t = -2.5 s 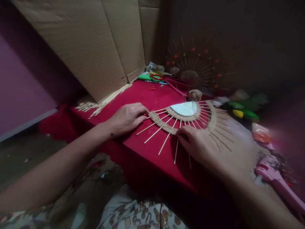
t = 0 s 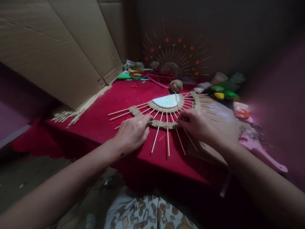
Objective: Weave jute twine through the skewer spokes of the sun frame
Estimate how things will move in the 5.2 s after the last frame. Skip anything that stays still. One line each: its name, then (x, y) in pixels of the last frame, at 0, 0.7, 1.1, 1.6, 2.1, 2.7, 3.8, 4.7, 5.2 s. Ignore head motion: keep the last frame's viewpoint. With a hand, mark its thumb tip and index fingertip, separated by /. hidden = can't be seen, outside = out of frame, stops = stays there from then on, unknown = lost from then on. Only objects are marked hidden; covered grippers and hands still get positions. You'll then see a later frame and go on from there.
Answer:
jute twine strand: (177, 122) (175, 128) (172, 138) (170, 141) (164, 155) (164, 158) (186, 127) (173, 129) (167, 147)
left hand: (147, 127)/(151, 122) (162, 127)/(161, 123) (163, 128)/(161, 126) (164, 129)/(162, 126) (162, 129)/(162, 126) (164, 128)/(167, 124) (147, 108)/(147, 104) (158, 124)/(159, 123) (161, 124)/(161, 130)
right hand: (178, 122)/(178, 125) (179, 127)/(176, 128) (178, 140)/(175, 143) (176, 143)/(173, 147) (170, 162)/(174, 169) (173, 171)/(168, 167) (187, 127)/(185, 129) (177, 131)/(173, 132) (173, 149)/(172, 154)

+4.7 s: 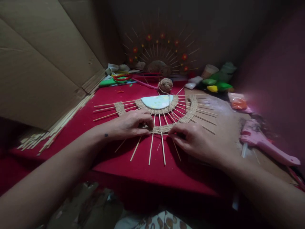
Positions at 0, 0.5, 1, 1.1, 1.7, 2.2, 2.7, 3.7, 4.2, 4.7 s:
skewer sun frame with white center: (157, 109) (158, 110) (158, 110) (158, 110) (158, 111) (158, 110) (159, 110) (159, 108) (154, 103) (156, 103)
jute twine strand: (168, 134) (164, 158) (171, 161) (173, 155) (166, 169) (183, 128) (182, 127) (182, 126) (189, 132) hidden
left hand: (151, 132)/(151, 130) (154, 131)/(155, 137) (153, 131)/(155, 137) (153, 132)/(154, 137) (153, 132)/(154, 137) (153, 132)/(155, 135) (158, 127)/(158, 125) (171, 130)/(175, 124) (164, 121)/(166, 115) (166, 124)/(167, 117)
right hand: (174, 136)/(169, 138) (171, 160)/(171, 165) (180, 173)/(186, 179) (183, 164)/(187, 168) (176, 174)/(182, 184) (187, 127)/(186, 130) (185, 127)/(184, 130) (186, 126)/(183, 128) (192, 132)/(190, 135) unknown

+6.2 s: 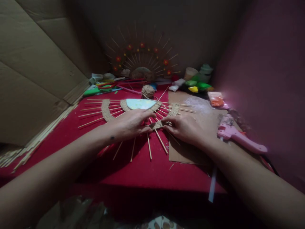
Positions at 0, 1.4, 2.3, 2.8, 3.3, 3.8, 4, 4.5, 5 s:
skewer sun frame with white center: (141, 110) (140, 109) (140, 110) (140, 110) (136, 107) (134, 104) (134, 104) (135, 104) (136, 109)
jute twine strand: (163, 125) (172, 148) (171, 120) (170, 120) (172, 123) (184, 130) (186, 130) (186, 126) (179, 109)
left hand: (150, 129)/(154, 121) (145, 129)/(151, 120) (157, 127)/(160, 121) (160, 127)/(162, 121) (155, 122)/(156, 115) (156, 119)/(155, 112) (156, 118)/(156, 111) (155, 118)/(155, 112) (155, 128)/(157, 118)
right hand: (165, 125)/(161, 122) (181, 146)/(186, 153) (175, 119)/(172, 122) (175, 120)/(171, 121) (175, 123)/(174, 126) (191, 132)/(189, 138) (193, 130)/(190, 136) (193, 127)/(190, 133) (182, 109)/(180, 112)

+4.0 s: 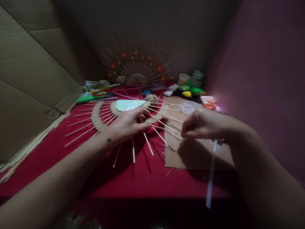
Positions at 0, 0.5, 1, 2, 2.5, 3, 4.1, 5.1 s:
skewer sun frame with white center: (130, 111) (130, 111) (131, 116) (132, 116) (131, 116) (130, 115) (129, 115) (128, 107)
jute twine strand: (181, 135) (182, 131) (174, 114) (175, 119) (190, 118) (186, 119) (189, 114) (171, 113)
left hand: (152, 124)/(151, 117) (151, 124)/(151, 117) (151, 134)/(152, 124) (165, 124)/(163, 118) (166, 123)/(163, 117) (164, 123)/(161, 117) (165, 123)/(160, 115) (163, 117)/(161, 106)
right hand: (188, 134)/(186, 140) (188, 131)/(185, 137) (177, 113)/(175, 117) (177, 120)/(176, 121) (192, 120)/(192, 122) (187, 120)/(187, 124) (192, 115)/(192, 118) (170, 113)/(170, 114)

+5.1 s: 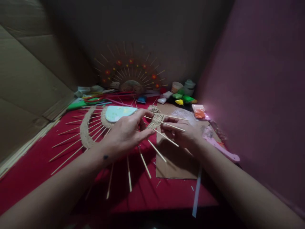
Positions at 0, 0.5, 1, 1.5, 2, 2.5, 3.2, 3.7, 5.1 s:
skewer sun frame with white center: (120, 120) (122, 121) (122, 121) (123, 121) (122, 121) (123, 122) (123, 123) (123, 124) (125, 125)
jute twine strand: (162, 125) (162, 128) (161, 129) (176, 116) (191, 130) (188, 133) (184, 131) (184, 132) (185, 158)
left hand: (155, 130)/(153, 118) (151, 128)/(154, 121) (155, 130)/(155, 122) (154, 130)/(155, 122) (153, 130)/(155, 122) (147, 128)/(156, 124) (143, 133)/(156, 126) (143, 140)/(157, 129) (147, 143)/(160, 126)
right hand: (161, 125)/(162, 126) (163, 122)/(162, 128) (161, 125)/(158, 127) (174, 114)/(174, 116) (190, 131)/(196, 133) (189, 136)/(195, 137) (186, 134)/(186, 132) (186, 135)/(188, 137) (190, 160)/(188, 161)

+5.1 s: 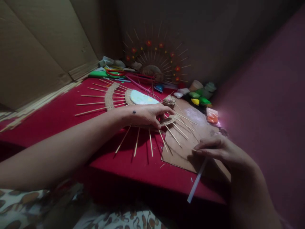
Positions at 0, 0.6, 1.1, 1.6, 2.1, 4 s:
skewer sun frame with white center: (143, 104) (144, 107) (140, 107) stops
jute twine strand: (193, 151) (187, 154) (151, 137) (151, 141) (152, 149) (151, 151)
left hand: (160, 127)/(175, 116) (152, 107)/(158, 104) (128, 105)/(130, 104) (117, 122)/(124, 119) (120, 122)/(122, 121) (120, 120)/(119, 120)
right hand: (198, 154)/(194, 154) (196, 151)/(192, 154) (157, 138)/(155, 140) (154, 141)/(153, 146) (157, 149)/(155, 155) (158, 156)/(160, 159)

